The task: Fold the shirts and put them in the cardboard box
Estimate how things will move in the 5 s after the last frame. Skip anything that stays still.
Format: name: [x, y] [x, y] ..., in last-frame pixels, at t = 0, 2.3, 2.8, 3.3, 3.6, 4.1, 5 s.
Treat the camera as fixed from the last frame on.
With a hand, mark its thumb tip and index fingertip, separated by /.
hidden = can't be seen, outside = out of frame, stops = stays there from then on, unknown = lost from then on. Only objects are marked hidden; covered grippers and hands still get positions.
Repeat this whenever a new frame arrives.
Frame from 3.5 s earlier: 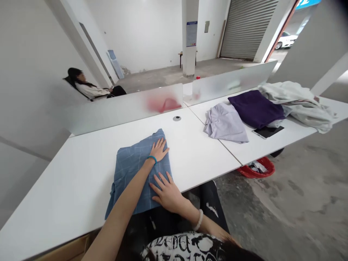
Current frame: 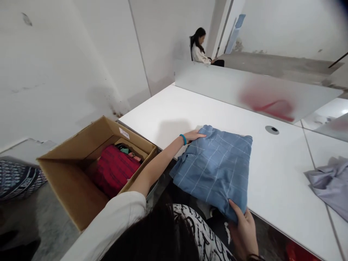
blue checked shirt: [216, 167] hidden [143, 150] stops
lavender striped button-up shirt: [332, 186] [346, 186] [281, 176] [213, 157] [211, 148] [210, 147] [211, 155]
left hand: [208, 135]/[209, 135] [177, 149]/[175, 149] [207, 156]/[207, 158] [197, 126]/[198, 121] [194, 135]/[192, 128] [200, 148]/[199, 148] [201, 148]/[204, 141]
right hand: [229, 198]/[230, 194] [337, 196]/[333, 196] outside outside [276, 171]/[279, 166] [287, 171]/[290, 166] [246, 192]/[245, 184]

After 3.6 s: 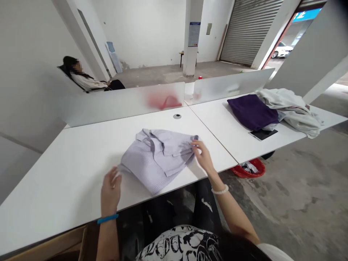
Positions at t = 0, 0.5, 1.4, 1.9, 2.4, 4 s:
lavender striped button-up shirt: [158, 157] [157, 157] [166, 162] [153, 169] [149, 169] [152, 164]
left hand: [123, 172]/[117, 165] [139, 176]/[138, 176] [144, 172]/[143, 162] [130, 167]/[132, 163] [96, 175]/[102, 165] unknown
right hand: [190, 147]/[189, 141] [192, 142]/[192, 138] [190, 173]/[187, 168] [163, 157]/[163, 157] [173, 142]/[173, 139] [199, 153]/[195, 150]

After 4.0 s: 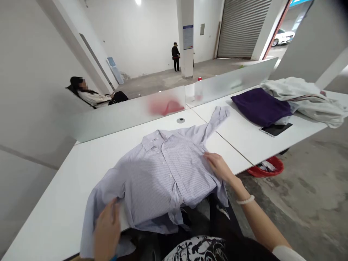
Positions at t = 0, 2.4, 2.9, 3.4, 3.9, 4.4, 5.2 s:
lavender striped button-up shirt: [160, 174] [172, 164] [176, 168] [172, 163] stops
right hand: [208, 159]/[203, 155] [218, 189]/[221, 177] [243, 177]/[242, 173] [243, 189]/[246, 182] [181, 201]/[175, 199] [168, 193]/[169, 196] [197, 207]/[198, 202]

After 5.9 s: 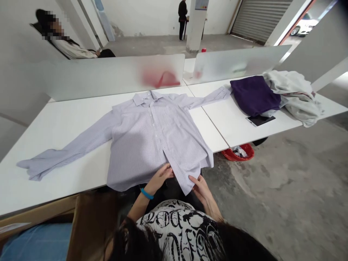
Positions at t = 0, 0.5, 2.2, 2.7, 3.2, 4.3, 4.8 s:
left hand: [173, 167]/[176, 164] [159, 118]/[159, 117] [148, 103]/[147, 104] [147, 102]/[146, 102] [147, 103]/[147, 104] [160, 105]/[160, 102] unknown
right hand: [190, 176]/[188, 172] [177, 179]/[177, 170] [170, 176]/[169, 170] unknown

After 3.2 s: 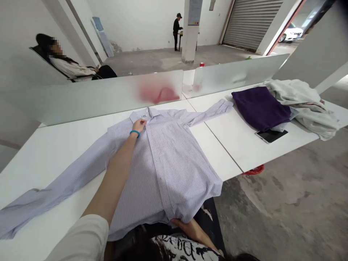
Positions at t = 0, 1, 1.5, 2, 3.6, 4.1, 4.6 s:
lavender striped button-up shirt: [156, 167] [156, 169] [158, 165] hidden hidden hidden [151, 162]
left hand: [146, 122]/[146, 123] [160, 125]/[159, 121] unknown
right hand: [174, 223]/[172, 206] [221, 193]/[218, 188] [237, 193]/[233, 184] unknown

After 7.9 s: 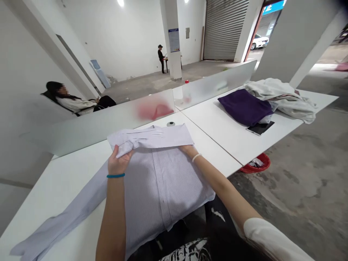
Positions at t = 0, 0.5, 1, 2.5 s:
left hand: [119, 144]/[124, 138] [134, 160]/[133, 156] [72, 213]/[71, 211] [150, 172]/[156, 169]

